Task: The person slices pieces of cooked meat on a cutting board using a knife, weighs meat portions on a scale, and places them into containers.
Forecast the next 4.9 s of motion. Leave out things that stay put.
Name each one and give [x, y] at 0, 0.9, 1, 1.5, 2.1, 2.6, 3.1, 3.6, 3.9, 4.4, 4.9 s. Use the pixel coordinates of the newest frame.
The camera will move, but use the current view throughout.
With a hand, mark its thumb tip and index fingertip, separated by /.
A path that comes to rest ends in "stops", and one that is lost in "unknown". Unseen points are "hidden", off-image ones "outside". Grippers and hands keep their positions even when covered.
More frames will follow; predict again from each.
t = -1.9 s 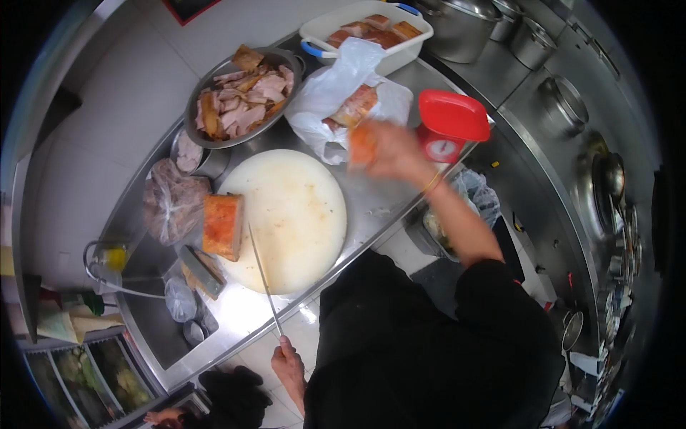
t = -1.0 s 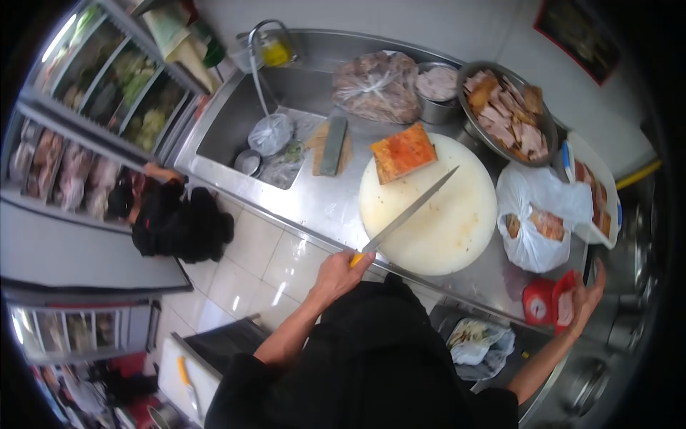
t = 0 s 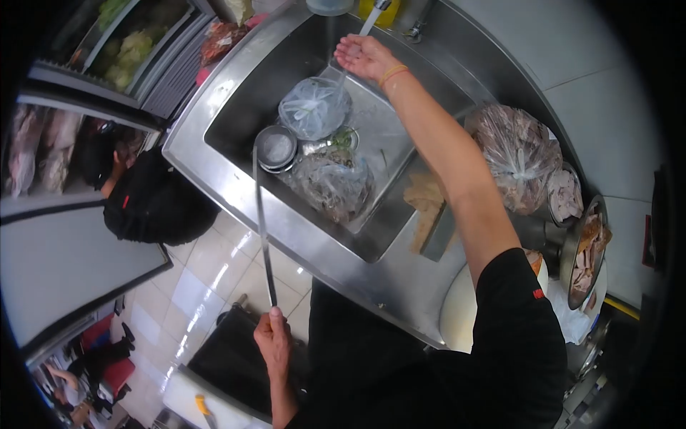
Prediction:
long knife with yellow handle: [264, 236] [278, 194] [282, 197] [372, 185] [518, 305] [524, 333] [495, 351] [482, 361] [472, 364] [487, 357] [479, 356]
left hand: [274, 307]/[283, 329] [270, 258]/[272, 279] [274, 257]/[275, 279] [336, 264]/[323, 286] [482, 356]/[458, 367] [491, 373]/[472, 382] [458, 386]/[438, 392] [437, 393]/[418, 398] [426, 394]/[408, 400] [439, 394]/[422, 399] unknown
right hand: [345, 35]/[339, 41] [416, 26]/[417, 29] [418, 25]/[417, 27] [530, 245]/[534, 246] [542, 384]/[551, 384] [533, 405]/[539, 405] [478, 406]/[483, 405] [467, 410]/[473, 408] [497, 410]/[506, 409] [531, 385]/[552, 378] [534, 386]/[549, 377]

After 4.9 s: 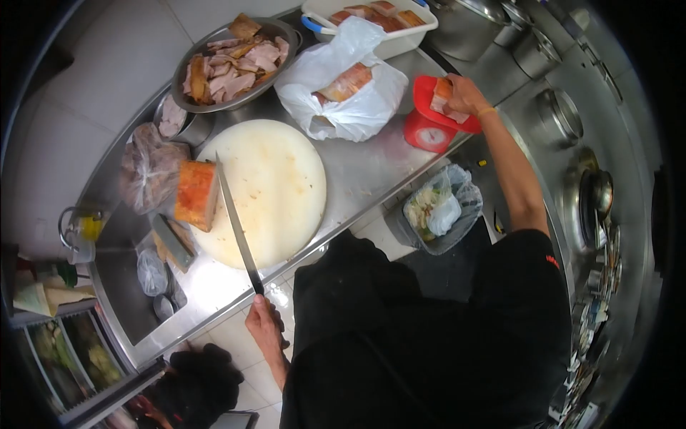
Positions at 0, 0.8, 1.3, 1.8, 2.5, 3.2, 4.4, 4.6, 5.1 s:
long knife with yellow handle: [237, 255] [244, 263] [251, 245] [261, 254] [252, 228] [268, 247] [250, 261] [244, 265] [234, 273]
small chunk of roast pork: [447, 98] [255, 218] [258, 219] [254, 220] [250, 218] [251, 219] [254, 219] [265, 225] [250, 220]
right hand: [446, 109]/[443, 78] [271, 239]/[261, 213] [257, 220]/[255, 196] [256, 224]/[252, 197] [257, 226]/[250, 198] [256, 222]/[249, 200] [242, 152]/[205, 129] [284, 218]/[261, 225] [268, 225]/[253, 206]

